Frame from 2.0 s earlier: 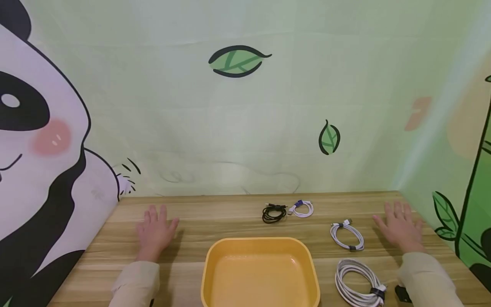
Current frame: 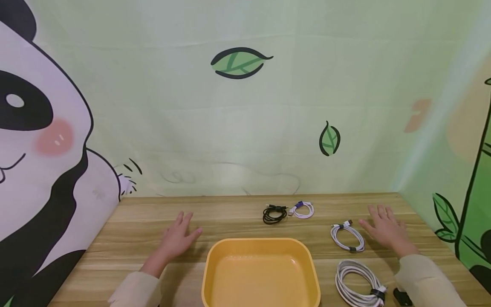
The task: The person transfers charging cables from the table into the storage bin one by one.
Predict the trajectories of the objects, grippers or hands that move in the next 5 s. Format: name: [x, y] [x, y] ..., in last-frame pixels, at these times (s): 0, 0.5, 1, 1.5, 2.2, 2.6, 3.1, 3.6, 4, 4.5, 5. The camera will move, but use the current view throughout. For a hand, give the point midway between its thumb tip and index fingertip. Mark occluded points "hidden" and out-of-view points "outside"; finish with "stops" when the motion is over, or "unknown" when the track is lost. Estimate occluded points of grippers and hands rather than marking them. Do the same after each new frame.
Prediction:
left hand: [198, 214] [202, 218] [206, 224] [207, 228] [212, 231] [214, 232] [215, 239] [215, 241] stops

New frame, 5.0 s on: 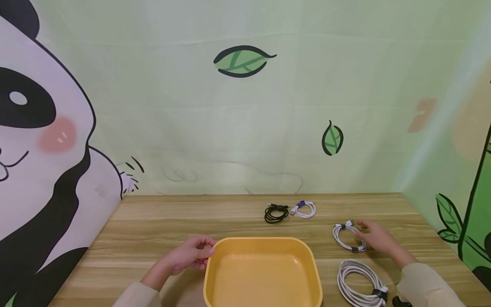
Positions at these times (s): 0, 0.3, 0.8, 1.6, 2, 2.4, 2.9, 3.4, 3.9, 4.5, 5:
right hand: [344, 222] [345, 223] [345, 224] [346, 228] [347, 228] [347, 228] [348, 231] [346, 230] [345, 233] [341, 233] [339, 230]

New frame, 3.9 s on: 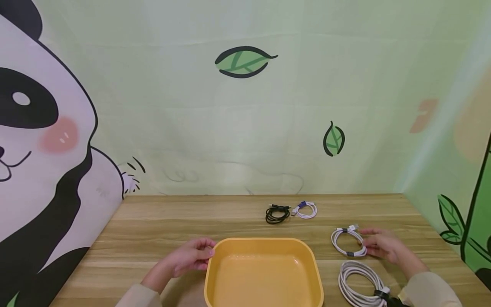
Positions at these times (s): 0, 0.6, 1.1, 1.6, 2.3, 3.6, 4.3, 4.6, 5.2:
small white coiled cable with two black ties: [349, 241] [347, 239] [343, 235] [344, 231] [332, 229] [313, 232] [300, 237] [295, 240] [285, 246]
right hand: [347, 234] [342, 234] [340, 231] [339, 225] [329, 221] [313, 221] [301, 224] [296, 226] [285, 230]

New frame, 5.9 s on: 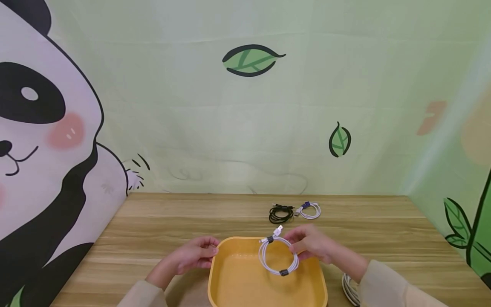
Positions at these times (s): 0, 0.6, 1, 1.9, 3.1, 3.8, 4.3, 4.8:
small white coiled cable with two black ties: [278, 255] [267, 263] [262, 266] [254, 267] [244, 273] [239, 273] stops
right hand: [279, 237] [270, 244] [265, 247] [259, 250] [249, 257] [245, 257] stops

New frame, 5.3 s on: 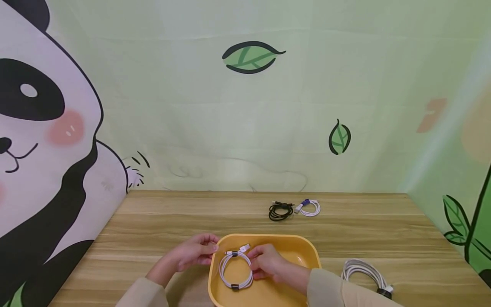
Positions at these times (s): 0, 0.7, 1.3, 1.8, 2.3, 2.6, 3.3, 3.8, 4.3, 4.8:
right hand: [244, 255] [244, 253] [250, 250] [256, 243] [261, 237] [265, 232] [276, 224] [287, 222] [295, 223] [306, 224]

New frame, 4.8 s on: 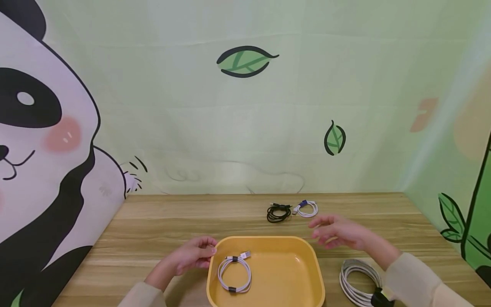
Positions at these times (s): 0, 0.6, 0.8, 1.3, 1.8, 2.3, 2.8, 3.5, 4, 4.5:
right hand: [303, 224] [313, 227] [316, 227] [323, 229] [330, 232] [337, 237] [340, 242] [341, 249] [342, 252] [341, 255]

